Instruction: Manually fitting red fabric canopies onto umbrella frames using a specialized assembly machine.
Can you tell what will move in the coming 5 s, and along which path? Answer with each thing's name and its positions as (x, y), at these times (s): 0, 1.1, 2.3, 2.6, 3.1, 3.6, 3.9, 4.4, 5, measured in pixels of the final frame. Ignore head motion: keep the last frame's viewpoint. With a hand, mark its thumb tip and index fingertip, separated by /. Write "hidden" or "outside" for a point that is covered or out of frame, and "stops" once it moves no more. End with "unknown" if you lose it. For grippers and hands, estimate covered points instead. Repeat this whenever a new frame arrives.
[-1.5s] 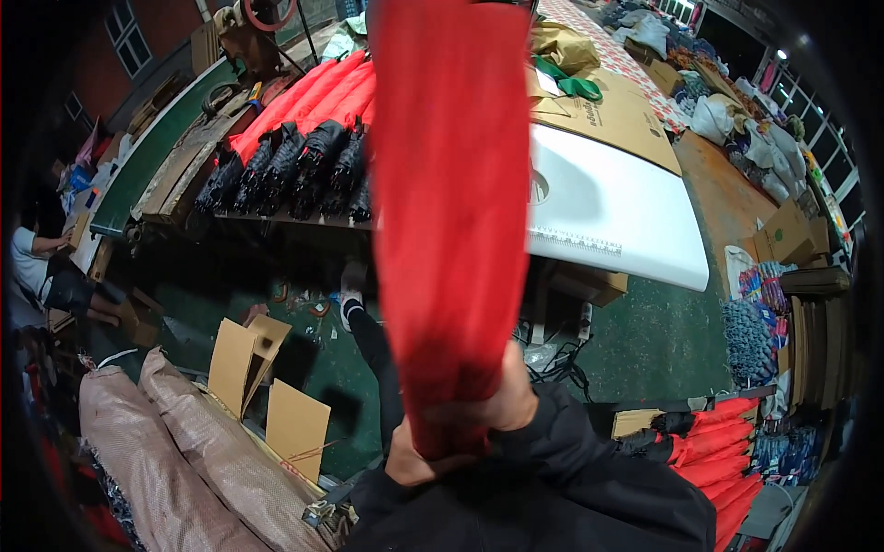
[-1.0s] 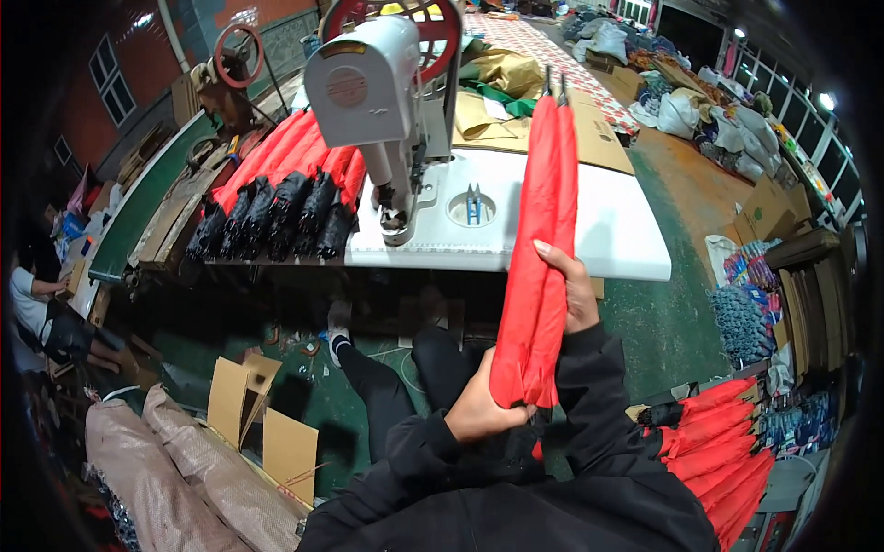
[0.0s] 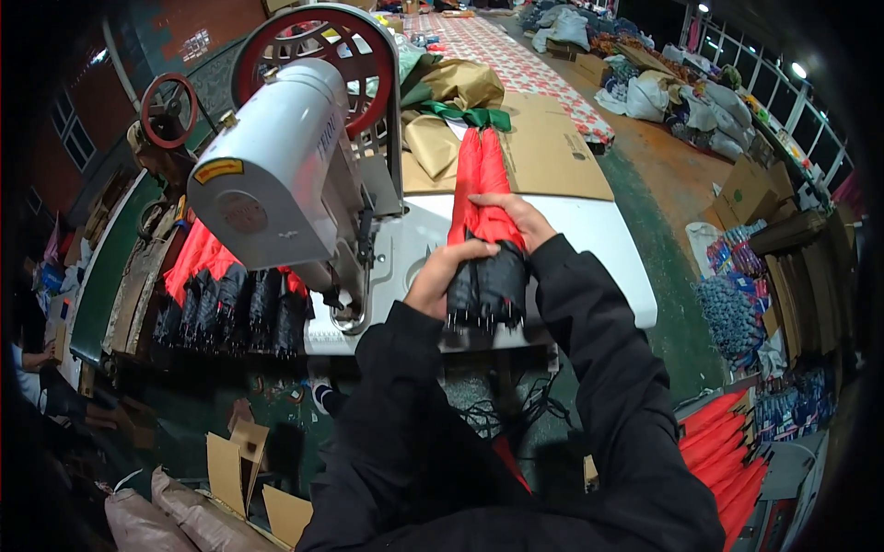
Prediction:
pair of folded red and black umbrellas: (485, 221) (536, 234) (515, 207) (525, 231) (456, 125) (479, 161) (523, 194) (527, 306) (439, 397)
crumpled tan fabric: (460, 87) (463, 115) (447, 83) stops
green fabric: (463, 116) (415, 124) (415, 115) (415, 115) (388, 142) (425, 121) stops
left hand: (488, 247)/(497, 249) (542, 257)/(553, 263) (524, 266)/(527, 246) (525, 271)/(535, 274) (466, 152)/(470, 147) (492, 206)/(498, 191) (535, 283)/(531, 240) (475, 469)/(461, 388) (446, 520)/(406, 483)
right hand: (473, 196)/(464, 198) (520, 209)/(511, 210) (511, 195)/(510, 187) (517, 221)/(515, 220) (441, 117)/(440, 122) (466, 149)/(470, 139) (523, 185)/(522, 166) (503, 358)/(505, 325) (421, 501)/(419, 452)

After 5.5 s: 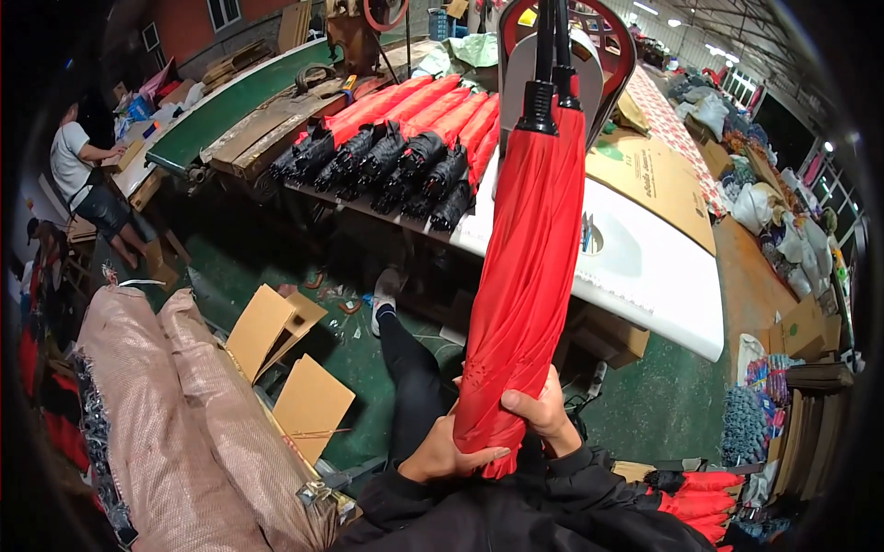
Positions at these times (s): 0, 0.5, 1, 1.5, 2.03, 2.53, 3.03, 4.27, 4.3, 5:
pair of folded red and black umbrellas: (517, 304) (496, 294) (459, 277) (390, 239) (409, 249) (415, 332) (455, 362) (466, 352) (465, 354) (479, 361)
left hand: (502, 452)/(492, 404) (494, 432)/(488, 397) (488, 441)/(459, 384) (442, 407)/(397, 361) (433, 415)/(387, 357) (392, 502)/(367, 436) (412, 528)/(408, 463) (428, 512)/(416, 453) (428, 512)/(417, 451) (429, 513)/(425, 459)
right hand: (502, 398)/(491, 359) (484, 398)/(477, 358) (448, 384)/(453, 336) (408, 362)/(410, 268) (397, 348)/(403, 281) (396, 352)/(391, 316) (446, 353)/(439, 344) (464, 333)/(450, 327) (464, 334)/(450, 328) (474, 344)/(469, 333)

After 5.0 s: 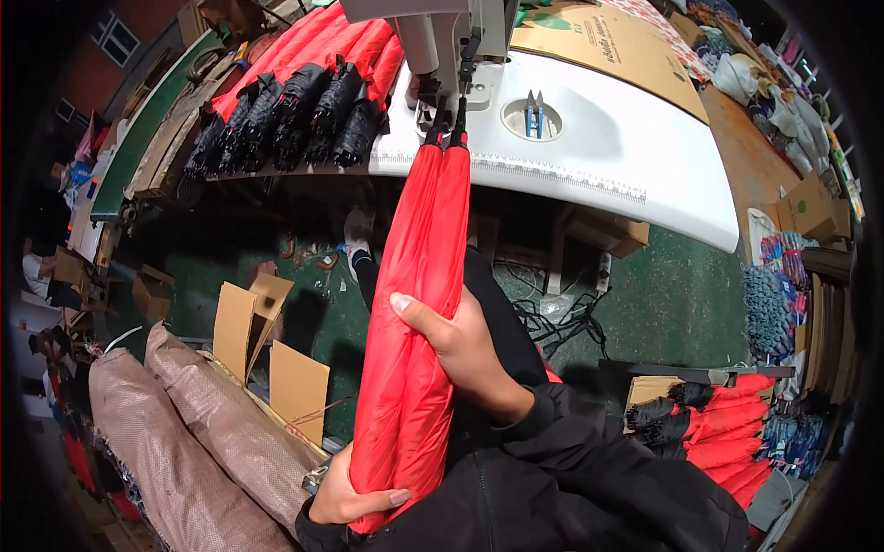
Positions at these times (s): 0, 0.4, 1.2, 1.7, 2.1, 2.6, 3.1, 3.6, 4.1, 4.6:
pair of folded red and black umbrellas: (414, 317) (410, 318) (399, 348) (326, 304) (225, 283) (196, 148) (264, 65) stops
left hand: (407, 499)/(398, 434) (407, 489)/(395, 427) (407, 516)/(392, 455) (402, 481)/(315, 435) (320, 401)/(243, 371) (232, 232)/(186, 187) (229, 121)/(218, 99) (194, 182)/(177, 198) (189, 168)/(193, 168) (200, 177)/(210, 169)
right hand: (402, 298)/(401, 282) (401, 296)/(398, 280) (380, 359)/(385, 329) (305, 305)/(313, 274) (346, 339)/(338, 321) (431, 363)/(427, 351) stops

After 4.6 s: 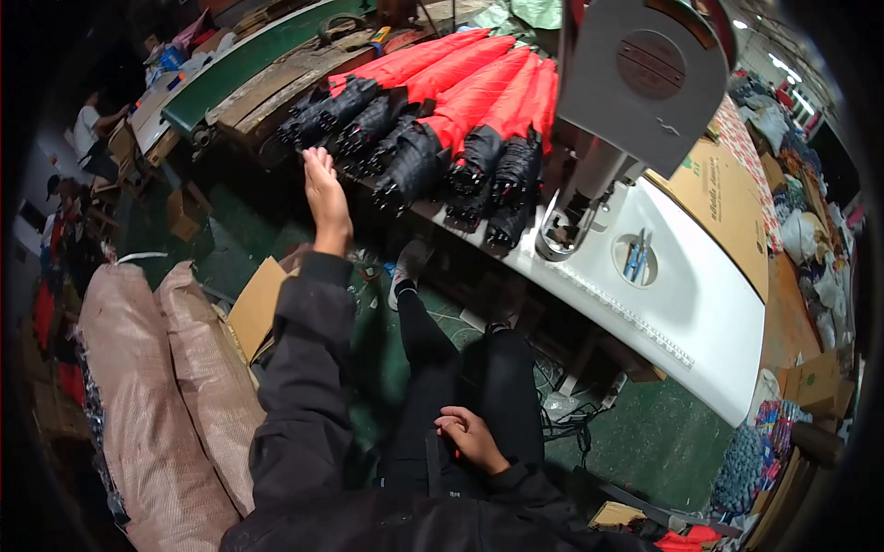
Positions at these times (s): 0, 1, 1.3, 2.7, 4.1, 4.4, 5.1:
left hand: (311, 152)/(320, 145) (395, 157)/(358, 155) (332, 163)/(318, 178) (286, 143)/(282, 149) (475, 372)/(482, 366) (464, 362)/(471, 360) (465, 366)/(469, 361)
right hand: (448, 423)/(444, 412) (454, 422)/(449, 412) (453, 424)/(447, 414) (450, 418)/(445, 411) (480, 439)/(486, 420) (572, 487)/(586, 463) outside

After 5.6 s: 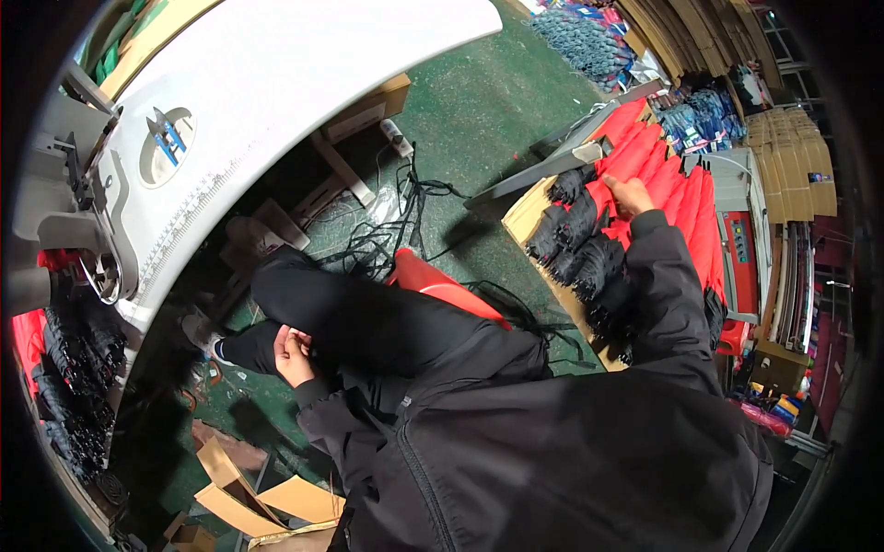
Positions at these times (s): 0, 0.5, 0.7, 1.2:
right hand: (603, 174)/(614, 196) (590, 175)/(599, 190) (592, 160)/(585, 167) (596, 162)/(588, 176)

